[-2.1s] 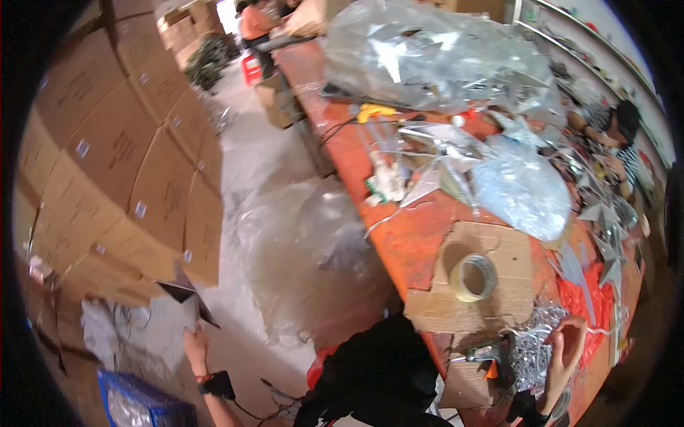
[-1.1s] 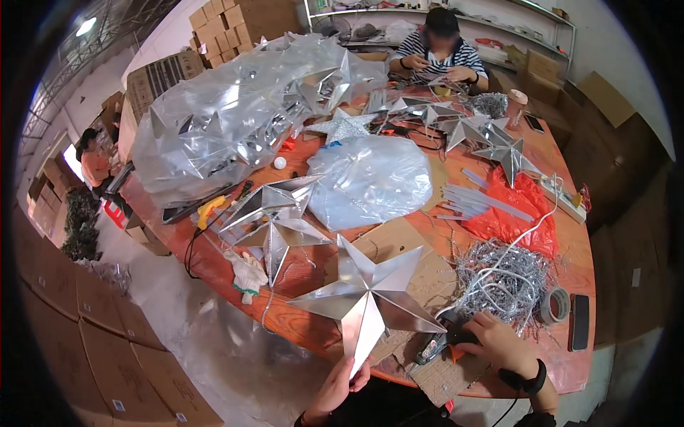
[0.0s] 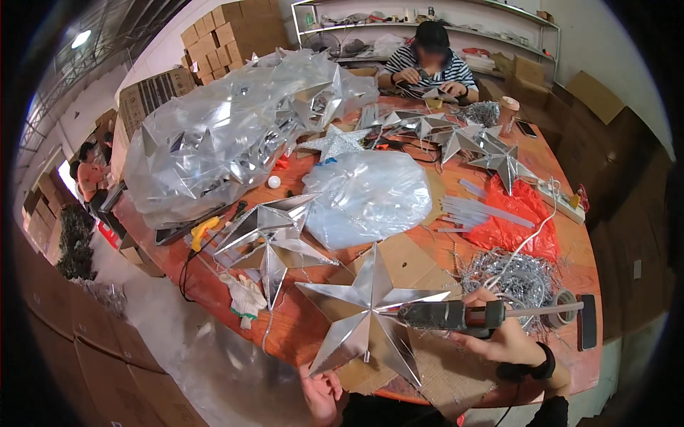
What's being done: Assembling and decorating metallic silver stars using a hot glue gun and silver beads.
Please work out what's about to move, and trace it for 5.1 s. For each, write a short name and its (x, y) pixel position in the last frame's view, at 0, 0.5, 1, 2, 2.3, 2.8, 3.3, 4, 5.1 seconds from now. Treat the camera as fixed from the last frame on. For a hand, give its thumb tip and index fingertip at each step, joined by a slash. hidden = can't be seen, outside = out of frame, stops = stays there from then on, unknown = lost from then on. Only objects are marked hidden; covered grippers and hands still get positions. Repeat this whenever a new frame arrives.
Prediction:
large metallic silver star: (371, 311) (373, 323) (376, 327) (381, 325) (383, 324) (381, 320) (383, 319) (383, 317) (379, 314)
dark green hot glue gun: (449, 316) (441, 313) (441, 320) (442, 317) (474, 323) (444, 314) (443, 311) (443, 312) (470, 345)
left hand: (295, 374)/(322, 377) (293, 375)/(322, 372) (295, 378)/(320, 370) (304, 377)/(316, 369) (314, 381)/(304, 373) (299, 377)/(309, 366) (299, 376)/(309, 365) (302, 378)/(314, 365) (303, 373)/(319, 370)
right hand: (456, 344)/(460, 320) (439, 335)/(443, 319) (440, 340)/(446, 316) (443, 340)/(449, 314) (467, 346)/(473, 322) (440, 337)/(448, 313) (441, 338)/(448, 313) (442, 336)/(451, 313) (469, 369)/(474, 343)

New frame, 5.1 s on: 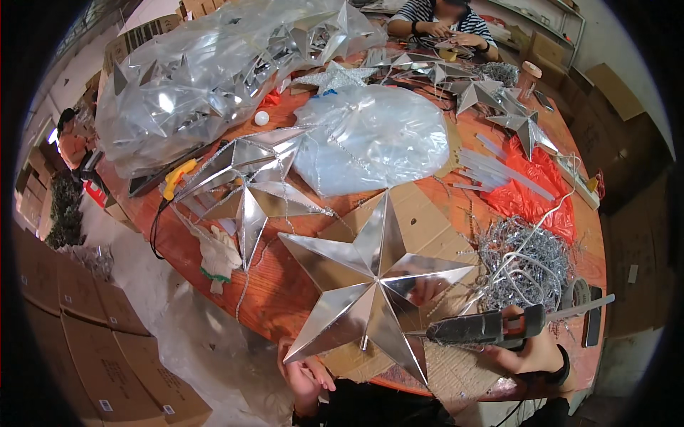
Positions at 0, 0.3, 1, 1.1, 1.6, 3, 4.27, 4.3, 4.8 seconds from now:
large metallic silver star: (377, 281) (377, 280) (374, 281) (378, 280) (370, 278) (373, 278) (371, 277) (373, 277) (358, 279)
dark green hot glue gun: (483, 329) (483, 329) (486, 341) (499, 353) (503, 370) (500, 370) (488, 378) (489, 376) (477, 303)
right hand: (482, 360)/(491, 329) (483, 358)/(490, 326) (491, 367)/(494, 342) (502, 376)/(504, 349) (506, 388)/(507, 362) (504, 390)/(505, 362) (503, 390)/(501, 369) (503, 390)/(501, 369) (498, 302)/(507, 292)

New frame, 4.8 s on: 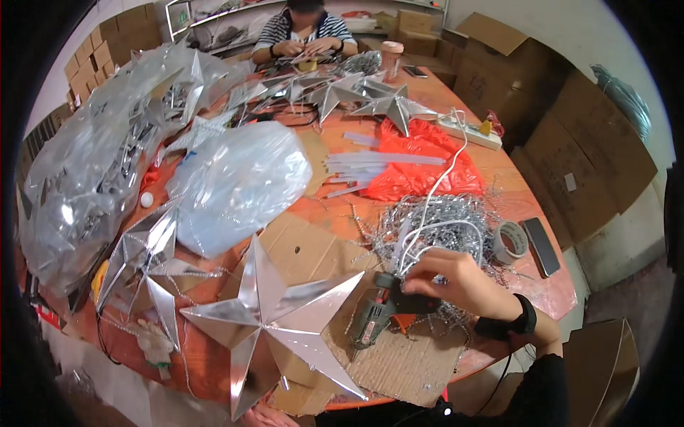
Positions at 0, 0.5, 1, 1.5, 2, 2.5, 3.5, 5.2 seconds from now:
string of silver beads: hidden hidden hidden (517, 238) hidden hidden outside outside
left hand: (251, 410)/(261, 402) (259, 404)/(257, 393) (265, 408)/(251, 394) (258, 407)/(272, 396) (246, 415)/(257, 390) outside outside outside
right hand: (412, 293)/(420, 278) (474, 250)/(475, 241) (469, 270)/(464, 263) (541, 214)/(534, 207) (571, 244)/(547, 229) outside (433, 415)/(417, 416) outside

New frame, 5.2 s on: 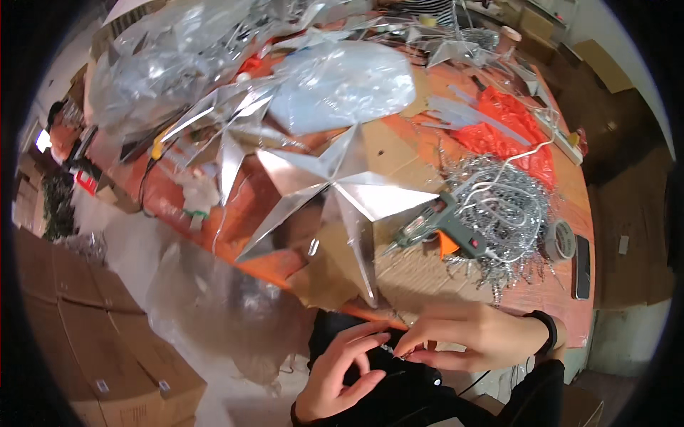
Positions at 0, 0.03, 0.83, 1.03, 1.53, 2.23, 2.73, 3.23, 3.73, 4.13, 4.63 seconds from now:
string of silver beads: (392, 350) (393, 353) (391, 355) (393, 355) (393, 356) (395, 354) (391, 336) (373, 290) (382, 323) (372, 322) (355, 324)
left hand: (376, 376)/(376, 343) (384, 375)/(384, 342) (385, 359)/(383, 348) (386, 361)/(384, 349) (386, 361)/(386, 349) (389, 361)/(388, 348) (376, 356)/(378, 349) (384, 373)/(389, 368) (404, 388)/(407, 379) (397, 386)/(408, 379) (359, 376)/(365, 356)
right hand: (422, 363)/(410, 351) (419, 366)/(408, 353) (409, 365)/(398, 348) (409, 368)/(400, 347) (410, 371)/(404, 349) (410, 368)/(406, 349) (421, 330)/(417, 307) (384, 239)/(381, 212) (412, 208)/(407, 186) (408, 287)/(398, 267) (396, 303)/(387, 282)

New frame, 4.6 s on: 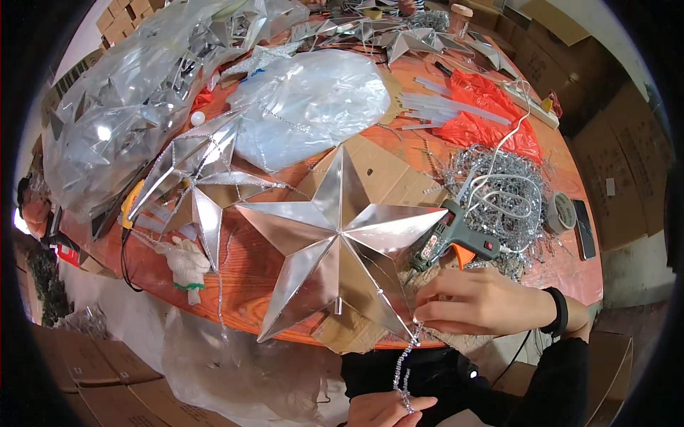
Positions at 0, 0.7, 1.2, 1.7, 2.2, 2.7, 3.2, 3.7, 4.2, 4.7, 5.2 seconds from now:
string of silver beads: (402, 363) (402, 356) (421, 323) (407, 316) (406, 313) (404, 311) (401, 309) (403, 310) (405, 307) (398, 301) (396, 299)
left hand: (417, 405)/(423, 391) (394, 414)/(387, 401) (458, 398)/(457, 392) (470, 399)/(467, 388) (468, 396)/(465, 386) (467, 395)/(461, 386) (468, 396)/(464, 388) (467, 396)/(462, 388) (461, 393)/(458, 384) (447, 386)/(446, 381) (445, 380)/(446, 378)
right hand: (436, 331)/(423, 315) (456, 308)/(435, 297) (394, 243)/(386, 227) (368, 241)/(358, 223) (360, 240)/(352, 224) (363, 241)/(356, 227) (375, 246)/(356, 226) (378, 246)/(356, 229) (388, 251)/(356, 229) stops

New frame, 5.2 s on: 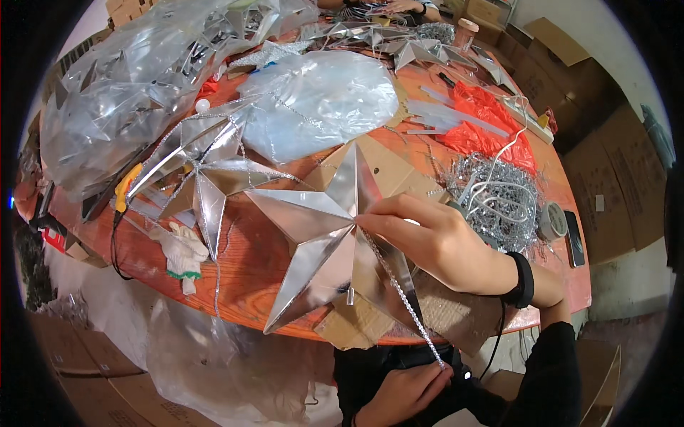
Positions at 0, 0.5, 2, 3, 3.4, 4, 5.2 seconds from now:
string of silver beads: (401, 294) (400, 290) (366, 296) (362, 296) (367, 297) (375, 298) (324, 272)
left hand: (444, 378)/(444, 376) (433, 368)/(434, 366) (382, 366)/(374, 355) (377, 361)/(381, 353) (383, 374)/(371, 348) (391, 323)/(345, 316) (288, 329)/(261, 313)
right hand: (399, 245)/(370, 220) (395, 244)/(370, 219) (488, 237)/(498, 229) (491, 247)/(497, 244) (480, 252)/(482, 246) (477, 260)/(472, 261) (466, 290)/(454, 278)

